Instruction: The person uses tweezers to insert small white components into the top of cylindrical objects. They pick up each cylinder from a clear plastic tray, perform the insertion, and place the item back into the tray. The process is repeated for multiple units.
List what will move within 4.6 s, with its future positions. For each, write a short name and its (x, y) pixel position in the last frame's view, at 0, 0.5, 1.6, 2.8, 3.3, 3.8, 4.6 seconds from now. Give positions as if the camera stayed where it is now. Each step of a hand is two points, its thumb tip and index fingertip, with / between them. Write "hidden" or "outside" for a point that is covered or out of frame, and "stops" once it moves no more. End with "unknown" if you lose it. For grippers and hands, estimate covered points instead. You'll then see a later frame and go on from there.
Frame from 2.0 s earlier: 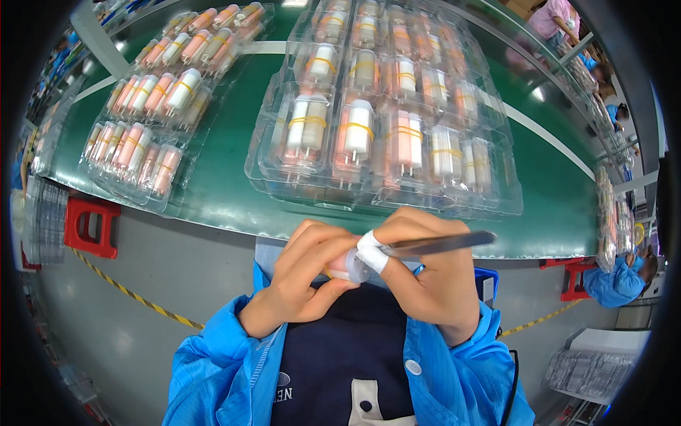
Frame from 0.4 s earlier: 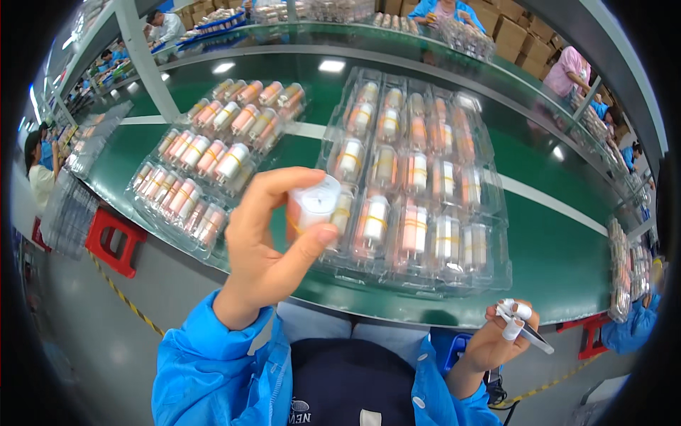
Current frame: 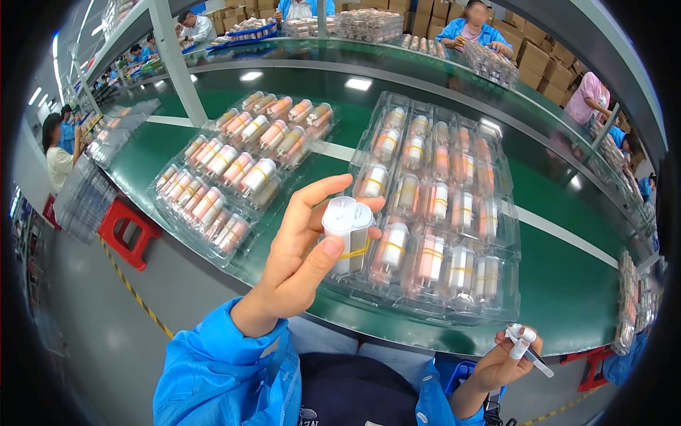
metal tweezers: (531, 355) (530, 352) hidden (536, 324) (542, 338) (450, 353) (430, 342)
rubber-banded bundle of cylinders: (347, 231) (359, 229) (368, 225) stops
rubber-banded bundle of cylinders: (208, 206) (208, 206) (208, 206) (204, 208) (187, 212) (365, 329) (365, 326)
left hand: (342, 239)/(347, 175) (364, 247)/(363, 200) (347, 244)/(342, 216) (215, 209)/(204, 196) (185, 211)/(191, 193) (363, 347)/(374, 307) (367, 344)/(379, 305)
right hand: (525, 342)/(524, 331) (523, 341)/(523, 330) (527, 297)/(520, 286) (518, 317)/(520, 315) (530, 321)/(533, 317) (418, 355)/(433, 337) (388, 341)/(393, 326)

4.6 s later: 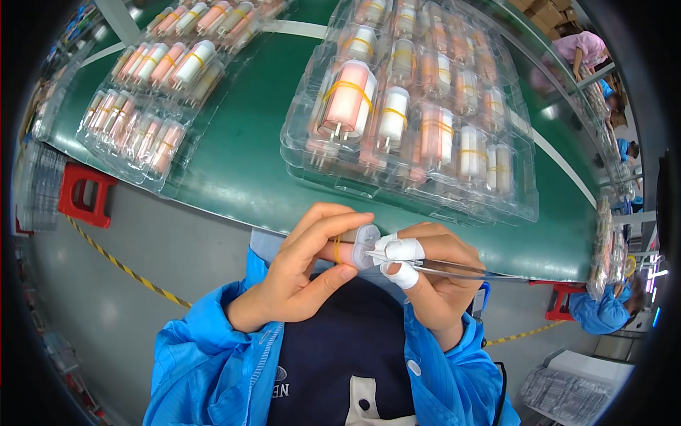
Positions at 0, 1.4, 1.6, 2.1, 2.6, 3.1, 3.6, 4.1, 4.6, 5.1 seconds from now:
metal tweezers: (445, 267) (453, 256) (459, 258) (450, 261) (452, 262) (446, 270) (453, 256) (451, 273) (447, 270) (454, 255)
rubber-banded bundle of cylinders: (352, 247) (350, 248) (351, 252) (356, 258) (356, 258) (363, 261) (356, 252) stops
left hand: (357, 271)/(366, 215) (346, 272)/(364, 217) (347, 274)/(363, 220) (355, 283)/(368, 225) (357, 282)/(369, 227) (361, 279)/(379, 233) (362, 279)/(365, 223) (365, 275)/(373, 222) (363, 273)/(374, 223) (355, 268)/(380, 225)
right hand: (387, 266)/(393, 246) (396, 269)/(410, 241) (402, 266)/(417, 239) (395, 260)/(405, 236) (396, 258)/(402, 241) (392, 258)/(391, 247) (402, 260)/(415, 238) (391, 267)/(402, 248) (391, 262)/(399, 245) (388, 258)/(391, 247)

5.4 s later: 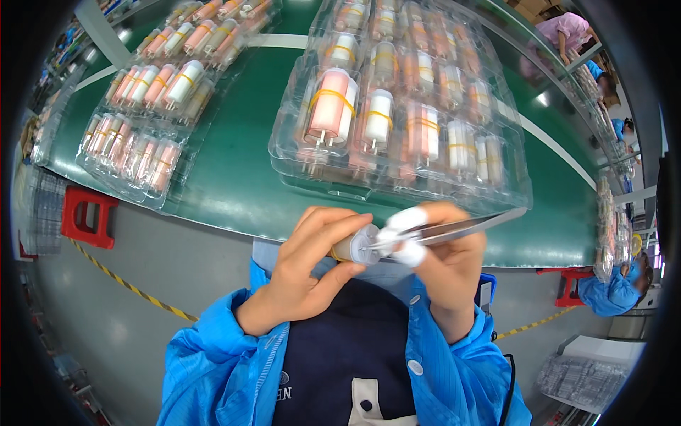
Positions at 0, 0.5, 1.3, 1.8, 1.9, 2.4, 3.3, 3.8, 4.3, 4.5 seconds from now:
metal tweezers: (447, 230) (455, 252) (445, 259) (449, 246) (443, 246) (453, 239) (452, 240) (446, 255) (444, 252) (443, 250)
rubber-banded bundle of cylinders: (355, 245) (354, 254) (353, 258) (361, 265) (360, 264) (349, 241) (348, 247) (358, 249) stops
left hand: (360, 267)/(368, 220) (365, 274)/(364, 228) (363, 275)/(363, 232) (350, 266)/(372, 240) (351, 262)/(369, 234) (356, 268)/(364, 208) (362, 271)/(357, 217) (364, 270)/(368, 224) stops
right hand: (394, 247)/(399, 230) (397, 256)/(408, 233) (389, 257)/(394, 240) (387, 255)/(387, 245) (388, 251)/(386, 242) (403, 252)/(418, 222) (403, 252)/(418, 223) (391, 257)/(401, 236) stops

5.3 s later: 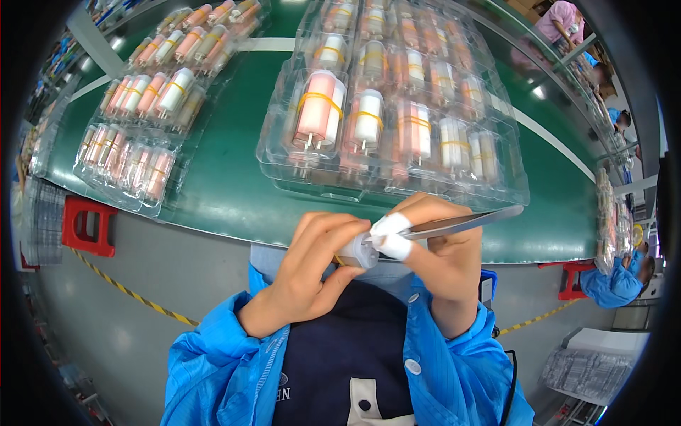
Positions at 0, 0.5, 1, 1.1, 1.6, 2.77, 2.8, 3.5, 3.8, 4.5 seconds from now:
metal tweezers: (445, 226) (447, 236) (445, 242) (444, 241) (443, 239) (441, 250) (441, 250) (439, 253) (445, 230) (445, 242)
rubber-banded bundle of cylinders: (356, 250) (350, 245) (352, 248) (353, 248) (352, 250) (347, 249) (346, 249) (344, 247) (353, 258) (338, 243)
left hand: (360, 268)/(363, 224) (359, 268)/(355, 219) (358, 268)/(360, 220) (358, 267)/(360, 221) (357, 267)/(362, 224) (353, 263)/(350, 221) (353, 263)/(350, 220) (350, 261)/(353, 223) (344, 266)/(365, 239) (351, 272)/(345, 209)

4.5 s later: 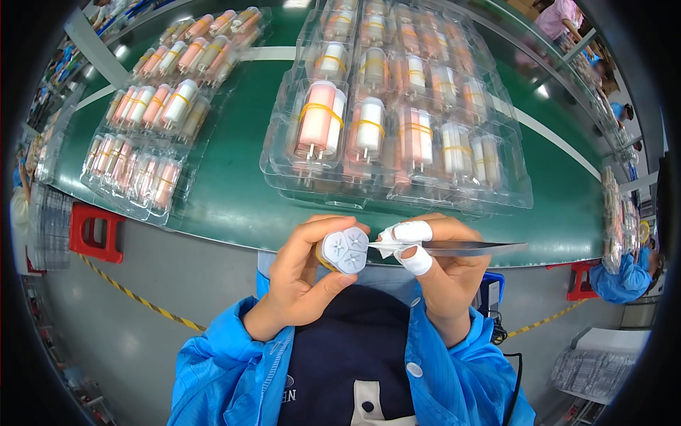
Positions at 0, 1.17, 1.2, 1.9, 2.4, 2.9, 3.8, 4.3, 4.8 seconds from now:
metal tweezers: (447, 248) (447, 262) (447, 262) (445, 262) (445, 256) (435, 264) (432, 252) (424, 254) (413, 236)
rubber-banded bundle of cylinders: (343, 250) (346, 254) (348, 253) (352, 255) (352, 259) (384, 81) (376, 121) stops
left hand: (355, 278)/(349, 217) (349, 278)/(353, 215) (355, 277)/(356, 216) (356, 271)/(355, 225) (354, 274)/(357, 232) (406, 130)/(400, 71) (378, 254)/(385, 237) (358, 272)/(364, 266) (192, 113)/(190, 92)
right hand: (398, 254)/(403, 232) (395, 263)/(401, 240) (395, 264)/(401, 240) (389, 259)/(389, 241) (391, 261)/(389, 245) (412, 271)/(401, 241) (458, 250)/(398, 228) (442, 249)/(400, 245) (382, 238)/(378, 226)

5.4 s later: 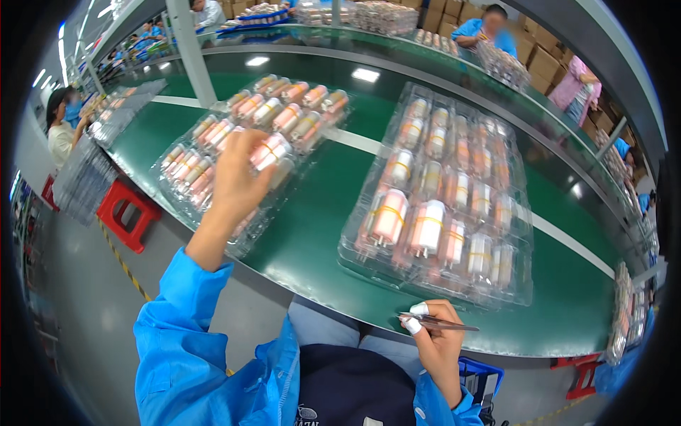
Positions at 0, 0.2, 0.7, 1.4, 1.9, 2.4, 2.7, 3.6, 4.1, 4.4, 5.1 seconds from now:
metal tweezers: (438, 322) (443, 326) (470, 331) (450, 337) (452, 336) (452, 336) (452, 335) (457, 329) (458, 328) (459, 331) (471, 323)
rubber-banded bundle of cylinders: (269, 152) (267, 184) (386, 331) (386, 328) (386, 328) (385, 327) (386, 327) (383, 325) (383, 324) (382, 325) (382, 313)
left hand: (266, 165)/(264, 136) (263, 208)/(266, 170) (381, 353)/(391, 312) (384, 343)/(395, 310) (380, 343)/(394, 311) (378, 340)/(394, 311) (377, 341)/(398, 310) (380, 342)/(396, 306) (381, 342)/(396, 306) (382, 342)/(394, 307) (383, 337)/(387, 294)
right hand: (408, 321)/(415, 313) (411, 324)/(419, 315) (440, 336)/(451, 318) (417, 339)/(425, 321) (416, 335)/(423, 320) (420, 334)/(424, 321) (418, 333)/(421, 321) (422, 328)/(428, 314) (423, 325)/(426, 313) (422, 326)/(424, 317) (437, 327)/(443, 309)

